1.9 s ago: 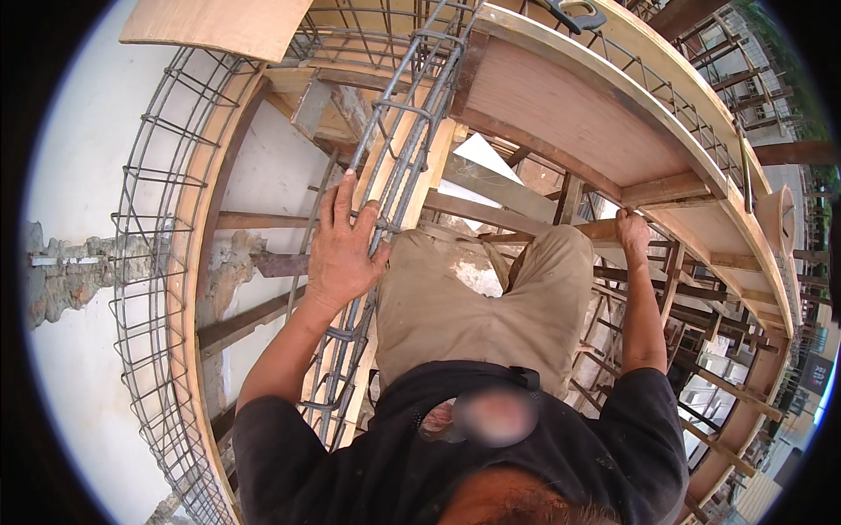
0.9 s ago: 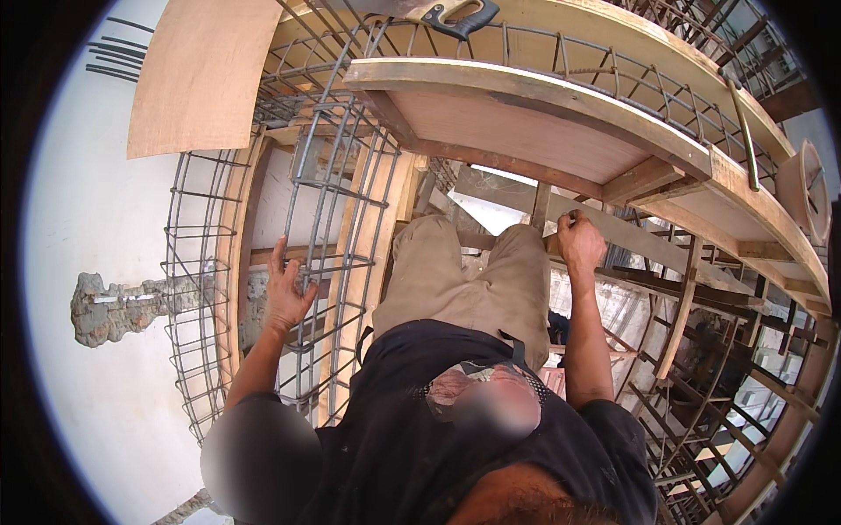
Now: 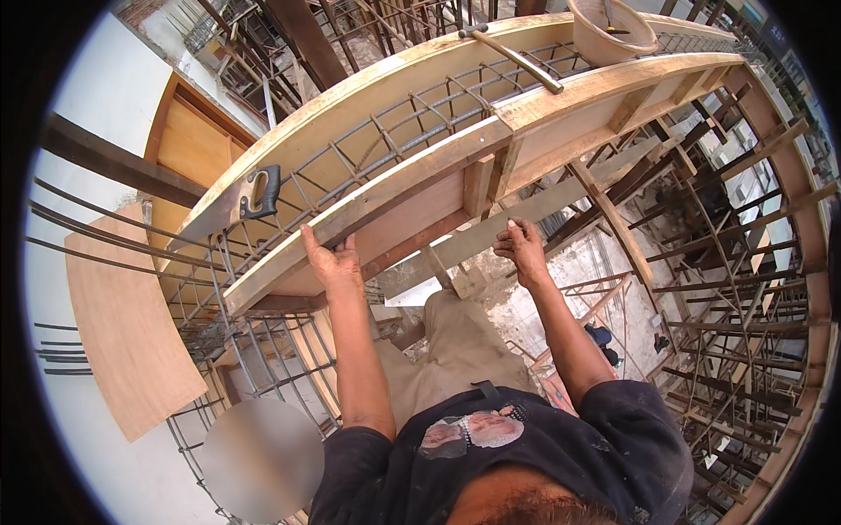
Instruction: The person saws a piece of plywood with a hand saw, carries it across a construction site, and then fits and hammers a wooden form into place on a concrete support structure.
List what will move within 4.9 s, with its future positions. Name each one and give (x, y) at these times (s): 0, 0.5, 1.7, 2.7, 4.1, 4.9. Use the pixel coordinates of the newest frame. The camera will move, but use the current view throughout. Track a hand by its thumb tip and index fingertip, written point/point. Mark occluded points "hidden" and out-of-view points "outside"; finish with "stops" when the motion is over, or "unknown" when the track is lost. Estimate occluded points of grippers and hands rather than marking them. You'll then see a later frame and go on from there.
timber-framed plywood form panel: (381, 223) (398, 228) (363, 168) (365, 238) (389, 215) (398, 216)
left hand: (300, 227)/(311, 228) (271, 245)/(288, 239) (343, 258)/(368, 231) (318, 241)/(327, 229) (280, 240)/(287, 231) (269, 239)/(283, 231)
right hand: (507, 222)/(506, 219) (522, 238)/(512, 236) (489, 221)/(516, 151) (368, 247)/(348, 206) (487, 190)/(500, 183) (538, 176)/(538, 179)

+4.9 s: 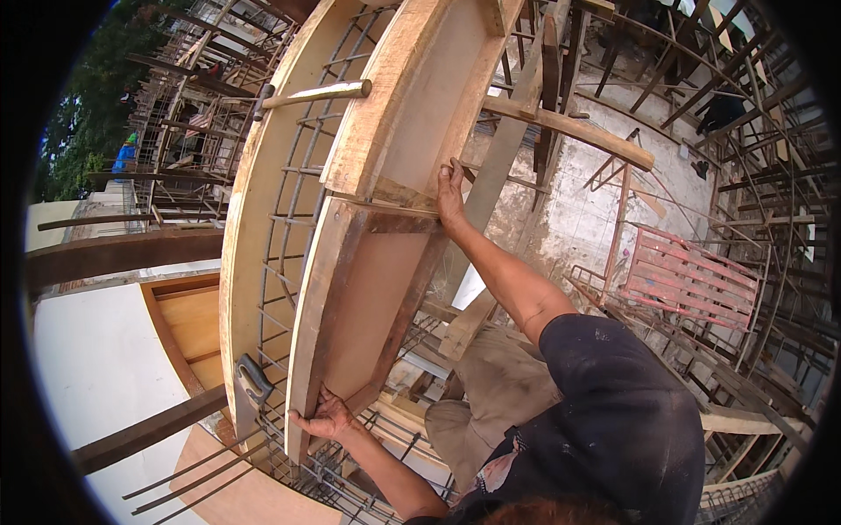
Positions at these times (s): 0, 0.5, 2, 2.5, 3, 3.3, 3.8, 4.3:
timber-framed plywood form panel: (361, 308) (363, 310) (345, 329) (344, 325) (335, 349) (345, 362) (334, 378) (334, 388)
wooden-handled hammer: (311, 94) (311, 94) (311, 94) (292, 97) (294, 93) (318, 312) (431, 411) (404, 410)
left hand: (286, 411)/(294, 388) (290, 420)/(296, 398) (292, 394)/(298, 374) (300, 393)/(302, 374) (291, 386)/(297, 366) (292, 382)/(298, 360) (284, 384)/(295, 357) (318, 401)/(320, 405)
right hand: (453, 158)/(460, 153) (457, 161)/(456, 160) (413, 228)/(432, 214) (335, 94)/(348, 63) (339, 69)/(360, 73) (396, 290)/(393, 274) (467, 388)/(474, 374) (447, 393)/(444, 373)

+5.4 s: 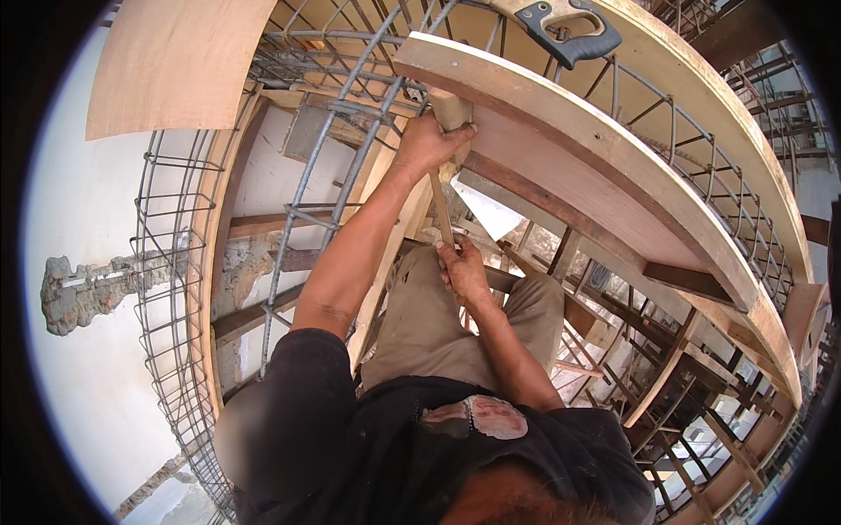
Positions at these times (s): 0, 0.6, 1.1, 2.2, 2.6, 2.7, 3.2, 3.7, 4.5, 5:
timber-framed plywood form panel: (585, 177) (588, 176) (586, 180) (666, 264) (750, 293) (771, 384) (645, 275) hidden (412, 126) (386, 190)
wooden-handled hammer: (442, 210) (787, 247) (787, 238) (786, 251) stops
left hand: (474, 131)/(457, 123) (463, 120)/(450, 115) (454, 121)/(445, 117) (750, 270)/(726, 223) unknown
right hand: (440, 245)/(446, 244) (763, 295)/(771, 291) (773, 264)/(778, 260) (753, 417)/(793, 378) (742, 489)/(762, 438) (724, 475)/(738, 420) (695, 338)/(675, 279) (616, 444)/(643, 309) (405, 422)/(427, 300) (382, 344)/(358, 305)

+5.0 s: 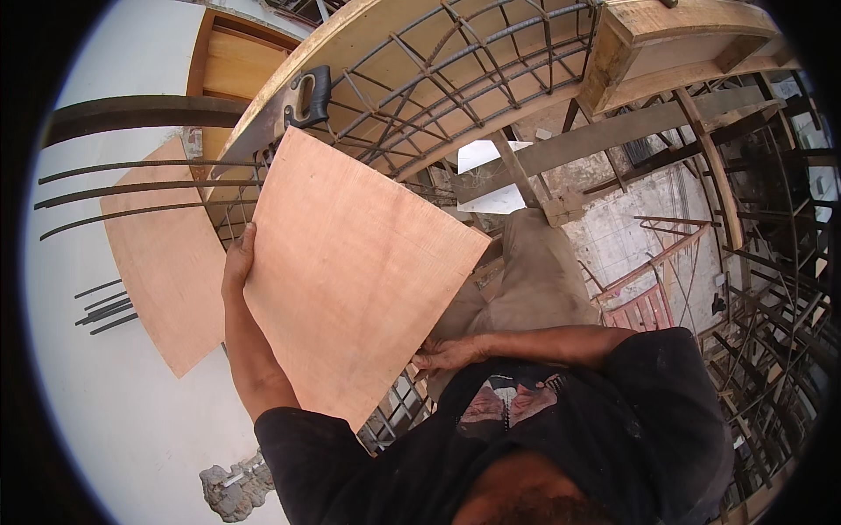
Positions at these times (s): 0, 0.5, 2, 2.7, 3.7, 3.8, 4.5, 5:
timber-framed plywood form panel: (348, 269) (347, 272) (341, 264) (335, 260) (330, 266) (333, 262) (338, 282) (341, 280)
left hand: (249, 220)/(250, 234) (252, 223)/(253, 229) (431, 340)/(393, 296) (428, 292)/(404, 253) (423, 282)/(403, 252) stops
right hand: (411, 359)/(401, 348) (462, 324)/(442, 275) (481, 248)/(479, 230) (728, 19)/(733, 12) outside outside outside unknown

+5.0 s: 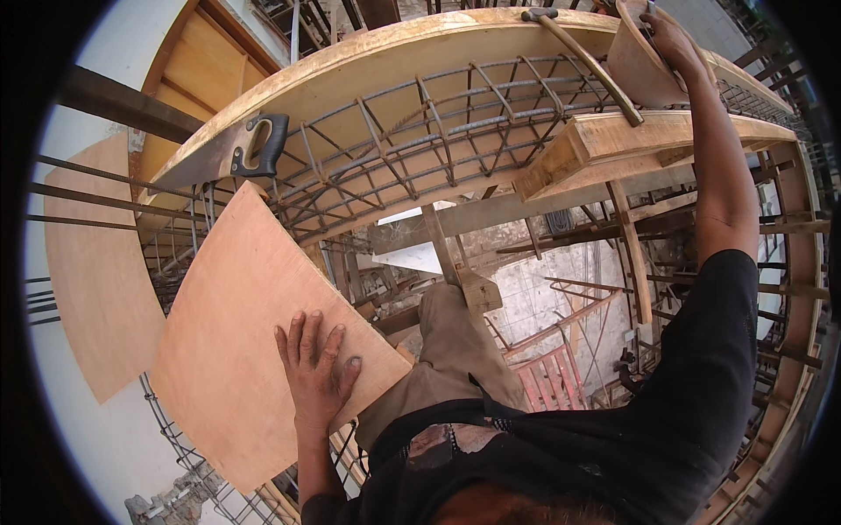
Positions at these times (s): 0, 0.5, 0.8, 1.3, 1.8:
black tape measure: hidden (725, 139) (460, 377) (395, 447) (382, 471)
left hand: (350, 359)/(339, 330) (364, 346)/(340, 315) (396, 378)/(372, 342) (393, 439)/(386, 415) (391, 462)/(370, 432)
right hand: (639, 26)/(643, 24) (727, 131)/(723, 90) (488, 361)/(459, 315) (402, 438)/(394, 402) (394, 479)/(368, 428)

